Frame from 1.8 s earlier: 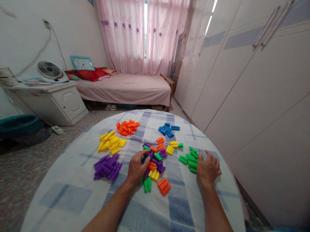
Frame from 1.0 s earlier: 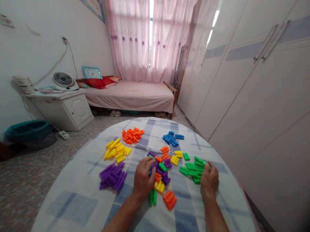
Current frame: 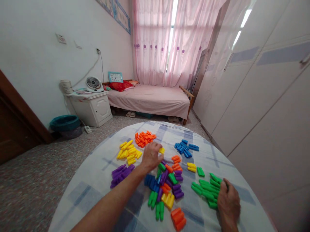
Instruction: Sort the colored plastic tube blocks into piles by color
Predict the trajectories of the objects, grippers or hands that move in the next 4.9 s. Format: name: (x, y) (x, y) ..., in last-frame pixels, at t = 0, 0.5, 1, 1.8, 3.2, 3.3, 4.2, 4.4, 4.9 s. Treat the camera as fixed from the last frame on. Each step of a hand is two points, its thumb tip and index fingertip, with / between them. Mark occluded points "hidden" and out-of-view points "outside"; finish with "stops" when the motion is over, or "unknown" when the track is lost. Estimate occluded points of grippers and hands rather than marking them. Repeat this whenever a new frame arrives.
yellow tube block: (162, 151) (119, 149) hidden hidden hidden hidden hidden hidden hidden
yellow tube block: (192, 168) (192, 168) (192, 168) (123, 149) hidden hidden hidden hidden hidden
orange tube block: (176, 159) (176, 159) (176, 159) (176, 159) (173, 153) (168, 146) (156, 140) (156, 140) hidden
orange tube block: (177, 167) (177, 167) (177, 167) (177, 167) (177, 167) (177, 167) (179, 168) (177, 165) (167, 153)
left hand: (162, 155)/(162, 149) (120, 147)/(118, 146) (180, 162)/(183, 159) (129, 149)/(127, 144) (171, 155)/(173, 151) (166, 149)/(169, 146) (177, 171)/(178, 167) (176, 168)/(174, 164) (160, 147)/(163, 143)

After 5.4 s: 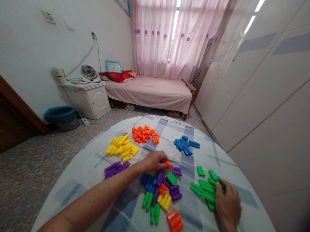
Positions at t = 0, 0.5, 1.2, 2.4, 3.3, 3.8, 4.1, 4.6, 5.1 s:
orange tube block: (168, 165) (153, 136) hidden hidden hidden hidden hidden hidden hidden
long purple tube block: (157, 153) (155, 147) (162, 148) (106, 166) (107, 167) hidden hidden hidden hidden
small purple tube block: hidden hidden hidden (167, 150) (169, 151) (104, 161) (109, 162) (112, 160) hidden
left hand: (166, 165)/(167, 163) (155, 138)/(154, 141) (157, 152)/(159, 149) (106, 168)/(108, 165) (168, 152)/(169, 153) (102, 167)/(104, 160) (107, 166)/(109, 159) (103, 164)/(109, 159) (106, 164)/(112, 160)
right hand: (218, 183)/(219, 180) (218, 183)/(219, 180) (218, 183)/(219, 180) (218, 181)/(218, 179) (217, 183)/(217, 179) (217, 182)/(216, 179) (218, 183)/(215, 178) (220, 187)/(218, 179) (172, 181)/(172, 173)

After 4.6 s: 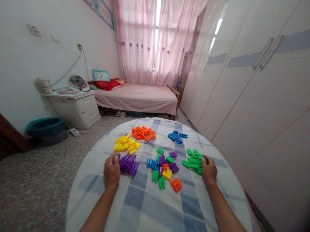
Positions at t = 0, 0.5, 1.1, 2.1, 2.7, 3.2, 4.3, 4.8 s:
green tube block: (170, 160) (169, 159) (181, 153) hidden hidden hidden hidden hidden
right hand: (204, 160)/(202, 157) (171, 161)/(170, 157) (181, 157)/(182, 152) (167, 172)/(165, 169) (154, 181)/(153, 176) (152, 185)/(151, 177) (181, 169)/(181, 167) (159, 186)/(159, 182)

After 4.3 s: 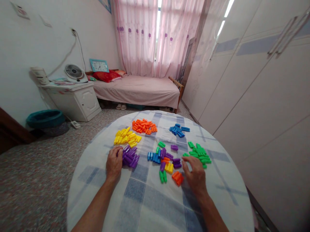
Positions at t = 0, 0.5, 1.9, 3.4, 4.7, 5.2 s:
green tube block: (163, 177) (161, 174) (209, 163) hidden hidden hidden
left hand: (121, 150)/(123, 148) (121, 150)/(123, 148) (126, 151)/(126, 147) (125, 153)/(128, 151) stops
right hand: (184, 163)/(183, 160) (160, 178)/(160, 174) (207, 162)/(209, 158) (180, 165)/(179, 162) (162, 148)/(162, 143) (157, 149)/(158, 144)

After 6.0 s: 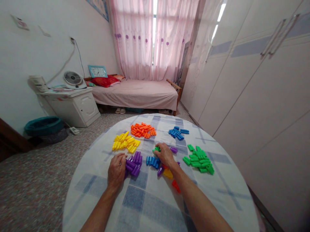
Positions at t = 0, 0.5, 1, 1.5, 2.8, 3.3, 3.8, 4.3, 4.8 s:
green tube block: (157, 149) (195, 150) hidden hidden hidden hidden hidden hidden hidden
blue tube block: (155, 162) (155, 162) (155, 162) (155, 162) (155, 162) (157, 160) (161, 152) (185, 134) hidden
right hand: (156, 150)/(156, 147) (193, 150)/(194, 147) (189, 149)/(189, 145) (156, 153)/(158, 153) (187, 156)/(186, 152) (159, 160)/(157, 155) (164, 151)/(163, 147) (187, 135)/(188, 134) (178, 137)/(178, 133)

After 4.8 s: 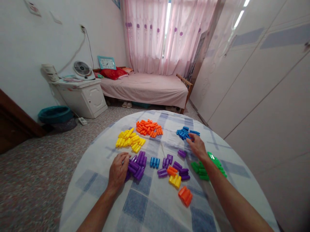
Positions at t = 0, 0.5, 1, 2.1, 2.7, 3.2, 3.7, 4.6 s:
blue tube block: (155, 162) (154, 162) (189, 141) hidden hidden hidden hidden hidden
purple tube block: (162, 173) (162, 173) (162, 173) (162, 173) (162, 173) (165, 175) (122, 165) hidden
left hand: (128, 156)/(131, 156) (129, 156)/(131, 157) (128, 156)/(131, 156) (149, 165)/(151, 158) (155, 171)/(155, 170) (165, 177)/(166, 172) (127, 163)/(125, 158) (191, 200)/(188, 197)
right hand: (187, 140)/(187, 135) (156, 169)/(153, 160) (186, 142)/(186, 139) (191, 170)/(187, 166) (188, 164)/(183, 159) (190, 163)/(184, 160) (196, 162)/(191, 156) (206, 163)/(208, 157)

